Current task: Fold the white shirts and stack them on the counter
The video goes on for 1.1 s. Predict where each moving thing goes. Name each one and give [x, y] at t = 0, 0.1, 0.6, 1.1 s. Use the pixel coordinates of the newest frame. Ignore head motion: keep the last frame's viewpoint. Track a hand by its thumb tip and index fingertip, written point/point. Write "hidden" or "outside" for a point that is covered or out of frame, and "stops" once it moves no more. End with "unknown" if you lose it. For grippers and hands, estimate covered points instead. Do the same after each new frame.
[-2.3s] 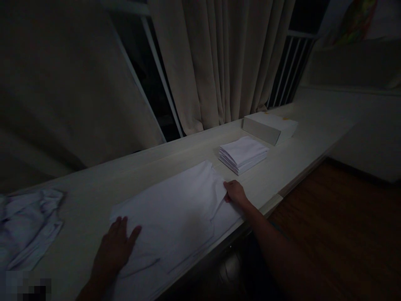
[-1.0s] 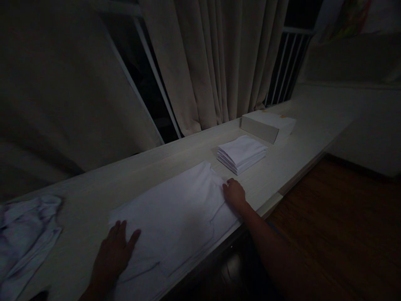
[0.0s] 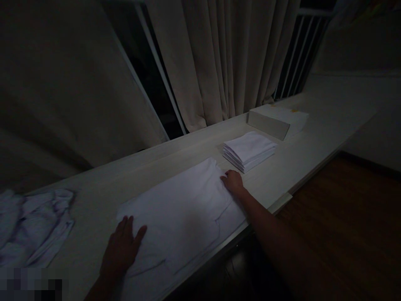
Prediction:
right hand: [222, 177]/[225, 176] [222, 176]/[224, 176] [224, 173]/[226, 177] [218, 174]/[219, 165]

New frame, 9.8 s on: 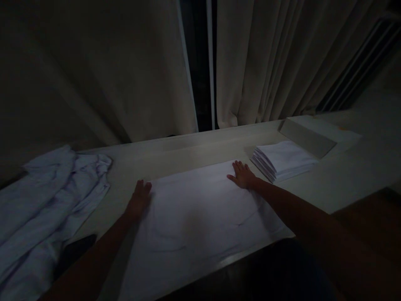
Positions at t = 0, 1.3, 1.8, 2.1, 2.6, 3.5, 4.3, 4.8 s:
white shirt: [199, 217] [204, 233] [206, 246] [204, 243] [203, 236] [204, 238] [208, 238] [207, 243]
left hand: [144, 190]/[141, 182] outside/[153, 276] outside [129, 257]/[125, 247] [139, 240]/[132, 252] [128, 259]/[134, 241] outside/[147, 293] outside/[134, 300]
right hand: [228, 174]/[234, 162] [279, 267]/[267, 225] [299, 249]/[273, 233] [301, 258]/[271, 231] [302, 258]/[272, 229] [298, 253]/[272, 228] [298, 252]/[275, 232] [302, 244]/[280, 236]

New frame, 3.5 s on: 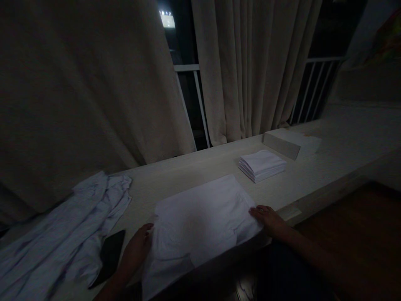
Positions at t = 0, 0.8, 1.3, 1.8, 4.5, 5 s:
white shirt: [200, 221] [203, 221] [202, 222] [203, 220] hidden [197, 209]
left hand: [151, 235]/[153, 227] [148, 281]/[163, 262] [144, 278]/[156, 261] [148, 276]/[164, 260] unknown
right hand: [269, 227]/[250, 212] [268, 225]/[251, 214] [269, 218]/[253, 214] [267, 217]/[253, 214] unknown

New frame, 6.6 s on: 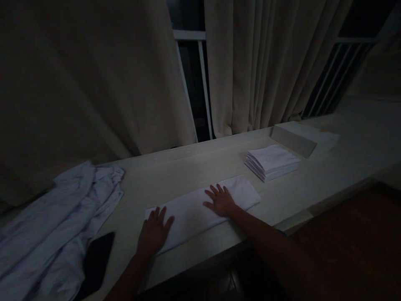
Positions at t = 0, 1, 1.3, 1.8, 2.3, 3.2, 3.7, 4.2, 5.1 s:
left hand: [173, 220]/[167, 208] [170, 223]/[167, 212] [165, 227]/[169, 219] [168, 226]/[169, 216] [209, 211]/[205, 197] [172, 230]/[165, 215] [172, 232]/[167, 217] [172, 232]/[167, 217] [174, 257]/[161, 242]
right hand: [205, 204]/[206, 191] [221, 187]/[222, 176] [177, 230]/[181, 208] [241, 196]/[243, 184] [241, 196]/[243, 184] [241, 197]/[242, 184] [201, 216]/[203, 197] [211, 202]/[212, 189] [225, 195]/[226, 183]

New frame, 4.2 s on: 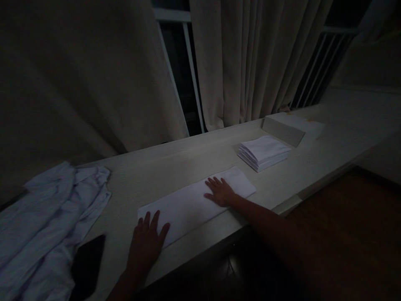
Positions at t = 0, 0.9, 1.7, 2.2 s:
white shirt: [194, 205] [191, 211] stops
left hand: [166, 228]/[161, 214] [170, 252]/[156, 239] [175, 252]/[152, 244] [163, 251]/[150, 246]
right hand: [206, 195]/[206, 182] [219, 187]/[220, 175] [132, 235]/[143, 212] [132, 212]/[144, 196]

